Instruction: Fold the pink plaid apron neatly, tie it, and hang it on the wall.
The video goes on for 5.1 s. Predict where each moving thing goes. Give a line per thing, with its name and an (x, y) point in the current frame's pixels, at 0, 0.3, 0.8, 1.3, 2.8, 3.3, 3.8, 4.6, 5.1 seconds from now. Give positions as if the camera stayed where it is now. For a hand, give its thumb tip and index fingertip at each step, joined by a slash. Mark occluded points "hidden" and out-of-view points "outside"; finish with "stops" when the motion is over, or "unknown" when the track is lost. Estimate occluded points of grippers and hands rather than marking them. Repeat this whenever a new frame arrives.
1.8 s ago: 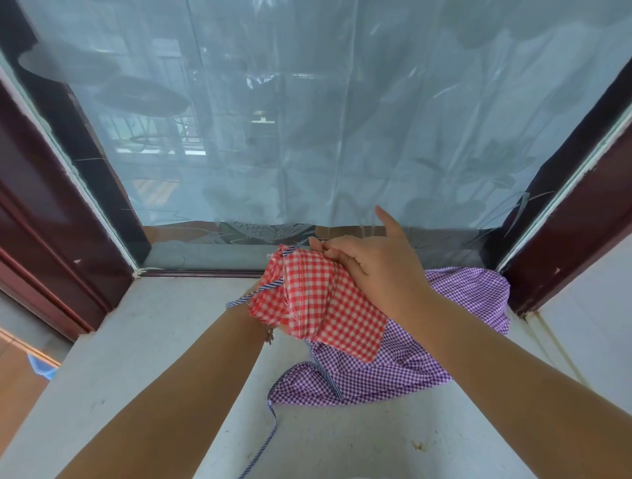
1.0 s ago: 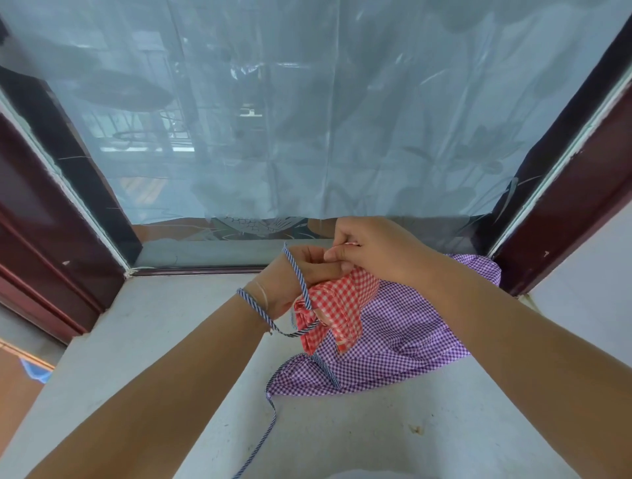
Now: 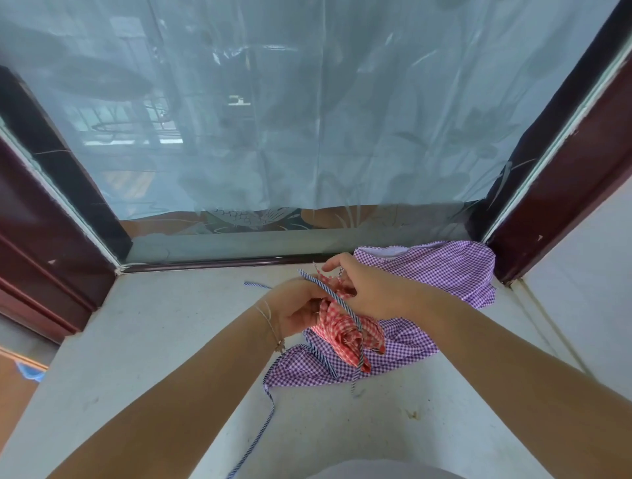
pink-red plaid apron: (346, 328) (340, 326) (353, 340) (347, 333) (333, 283) (332, 255) (338, 292) (347, 285) (356, 314)
left hand: (336, 293)/(339, 290) (336, 290)/(343, 288) (346, 297)/(352, 294) (335, 278)/(353, 279) unknown
right hand: (328, 300)/(322, 268) (329, 302)/(323, 272) (346, 264)/(339, 274) (343, 289)/(328, 286) (343, 233)/(354, 243) (366, 232)/(372, 236) (349, 231)/(355, 233) (339, 255)/(346, 257) (350, 264)/(339, 262)

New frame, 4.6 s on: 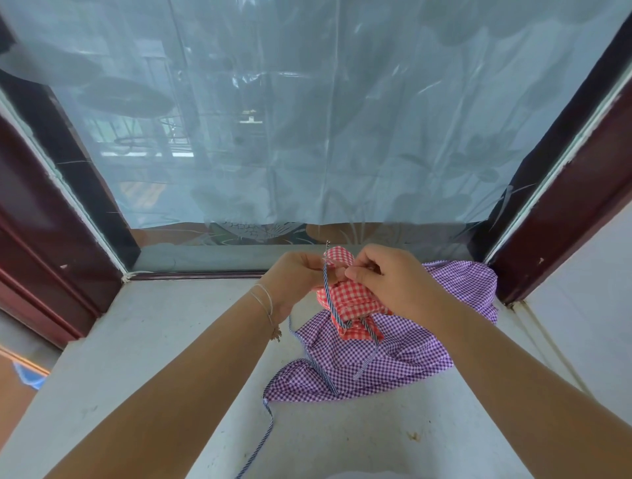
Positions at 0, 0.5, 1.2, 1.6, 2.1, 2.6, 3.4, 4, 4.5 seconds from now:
pink-red plaid apron: (352, 298) (360, 327) (359, 323) (354, 304) (349, 266) (337, 285) (351, 295) (350, 277) (373, 290)
left hand: (349, 274)/(351, 270) (345, 294)/(346, 288) (338, 273)/(351, 272) (330, 259)/(342, 258) (290, 220)/(273, 205) (331, 290)/(328, 266) (367, 298)/(361, 258) (347, 293)/(348, 265) (374, 290)/(376, 277)
right hand: (345, 269)/(351, 271) (355, 279)/(344, 276) (350, 280)/(348, 282) (354, 267)/(367, 274) (350, 270)/(345, 263) (342, 290)/(352, 227) (360, 264)/(366, 251) (385, 240)/(368, 257) (451, 274)/(441, 288)

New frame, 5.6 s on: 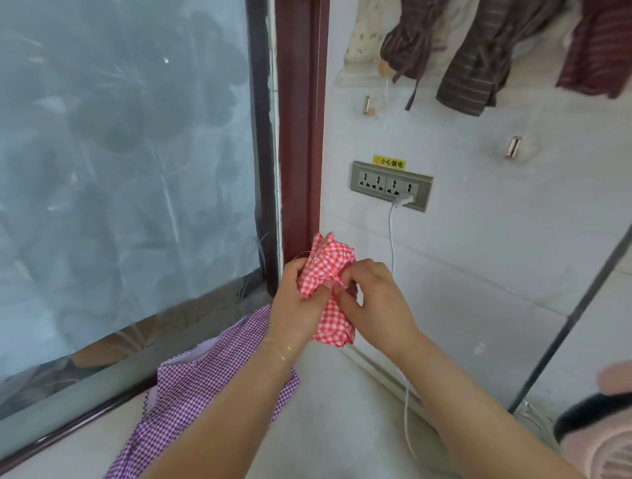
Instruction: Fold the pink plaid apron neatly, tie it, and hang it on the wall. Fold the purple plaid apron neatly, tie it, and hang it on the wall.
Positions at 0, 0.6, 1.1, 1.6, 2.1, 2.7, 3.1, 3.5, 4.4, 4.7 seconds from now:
pink-red plaid apron: (329, 286) (339, 134) (356, 77) (357, 104) (350, 129) (356, 135) stops
purple plaid apron: (202, 385) (202, 385) (202, 385) (202, 385) (202, 385) (202, 385) (202, 385) (202, 385) (125, 394) (151, 385)
left hand: (329, 275)/(316, 258) (344, 126)/(320, 108) (358, 97)/(348, 55) (362, 124)/(347, 92) (367, 144)/(336, 113) (315, 211)/(304, 193) (209, 409)/(198, 395) outside outside outside
right hand: (338, 289)/(344, 288) (353, 137)/(355, 137) (371, 86)/(370, 92) (376, 102)/(370, 103) (366, 128)/(371, 108) (324, 214)/(321, 211) (235, 390)/(237, 395) outside outside outside

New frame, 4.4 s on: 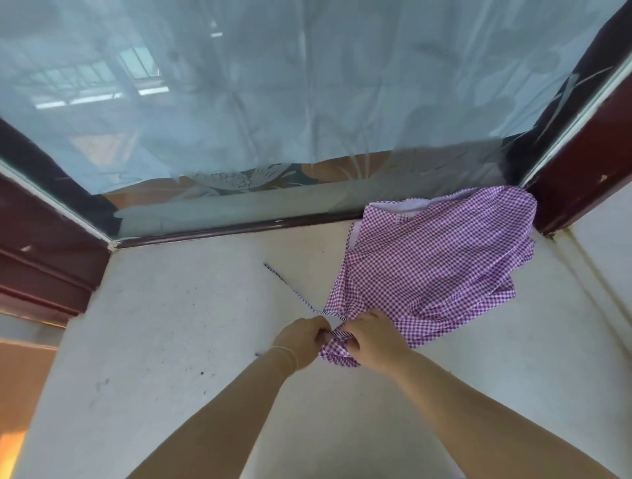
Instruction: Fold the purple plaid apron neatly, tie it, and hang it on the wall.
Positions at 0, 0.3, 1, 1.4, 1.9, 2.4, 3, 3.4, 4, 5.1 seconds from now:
purple plaid apron: (430, 269) (445, 269) (457, 281) (467, 283) (486, 282) (422, 264) (387, 260) (402, 282) (395, 291) (401, 280)
left hand: (323, 329)/(327, 329) (326, 337)/(326, 339) (365, 339)/(364, 346) (370, 322)/(379, 325) (397, 258)/(405, 259) (256, 157)/(267, 148) (324, 107)/(342, 92) (452, 128)/(459, 89) (414, 131)/(428, 130) (447, 180)/(446, 174)
right hand: (344, 336)/(342, 329) (364, 325)/(367, 313) (394, 341)/(400, 335) (391, 302)/(397, 314) (400, 271)/(391, 262) (426, 242)/(430, 233) (560, 114)/(548, 101) (429, 154)/(443, 161) (423, 164)/(422, 174) (463, 115)/(461, 109)

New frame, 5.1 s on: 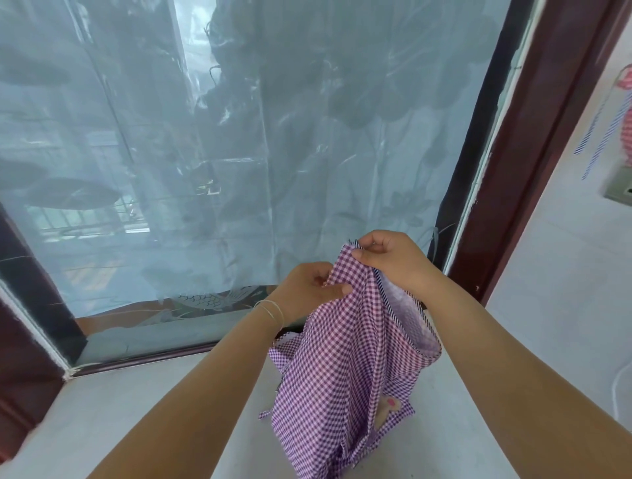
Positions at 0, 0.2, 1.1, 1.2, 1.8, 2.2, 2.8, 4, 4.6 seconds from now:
purple plaid apron: (346, 365) (356, 349) (326, 346) (324, 347) (325, 350) (320, 354) (319, 379) (343, 401) (335, 350)
left hand: (350, 284)/(350, 281) (350, 320)/(342, 305) (287, 295)/(262, 311) (279, 296)/(260, 306) (261, 284)/(260, 285) (249, 289)/(258, 283) (343, 255)/(330, 279) (338, 316)/(327, 326) (256, 256)/(258, 262)
right hand: (352, 253)/(351, 250) (364, 223)/(364, 220) (436, 213)/(440, 210) (435, 210)/(438, 208) (431, 225)/(430, 222) (424, 242)/(420, 244) (347, 249)/(350, 254) (348, 243)/(345, 245) (405, 197)/(400, 195)

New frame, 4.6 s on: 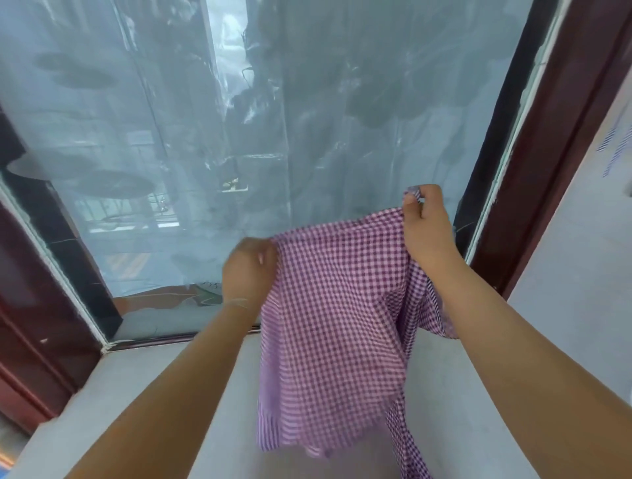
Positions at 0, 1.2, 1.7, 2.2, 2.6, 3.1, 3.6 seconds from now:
purple plaid apron: (341, 331) (340, 348) (314, 437) (293, 456) (293, 432) (279, 424) (260, 446)
left hand: (272, 243)/(274, 248) (188, 326)/(186, 332) (209, 359)/(188, 357) (196, 386)/(196, 390) (209, 358)/(210, 362) (170, 399)/(138, 416) (161, 401)/(132, 394)
right hand: (412, 190)/(408, 189) (393, 291)/(400, 300) (371, 343)/(391, 334) (361, 352)/(370, 356) (353, 347)/(356, 343) (342, 360)/(339, 357) (315, 363)/(308, 363)

